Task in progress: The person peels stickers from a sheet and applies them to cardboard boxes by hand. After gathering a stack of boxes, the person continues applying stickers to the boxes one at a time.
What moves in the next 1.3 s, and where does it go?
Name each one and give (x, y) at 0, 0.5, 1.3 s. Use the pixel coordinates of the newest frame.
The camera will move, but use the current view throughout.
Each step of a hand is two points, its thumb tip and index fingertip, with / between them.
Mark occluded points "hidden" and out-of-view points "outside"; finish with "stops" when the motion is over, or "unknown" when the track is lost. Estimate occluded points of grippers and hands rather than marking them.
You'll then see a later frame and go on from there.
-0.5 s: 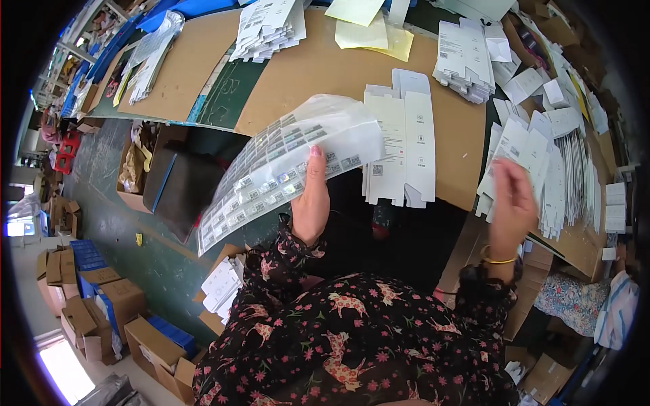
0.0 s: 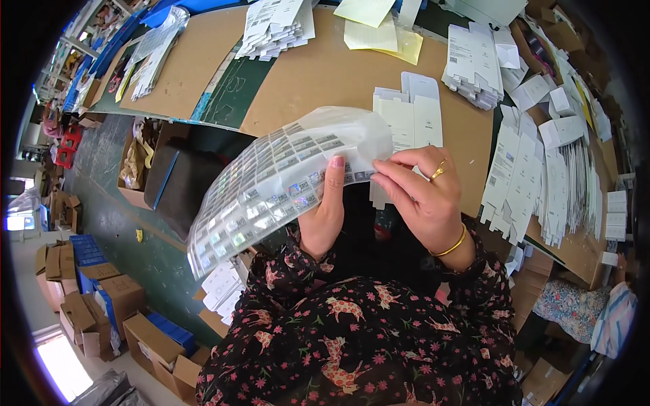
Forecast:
translucent sheet of holographic stickers: (284, 181) (290, 179) (298, 162)
small holographic sticker: (365, 175) (374, 165) hidden
left hand: (338, 161)/(339, 147) (349, 152)/(351, 141) (337, 143)/(338, 132)
right hand: (385, 180)/(385, 166) (391, 173)/(389, 161) (403, 157)/(408, 151)

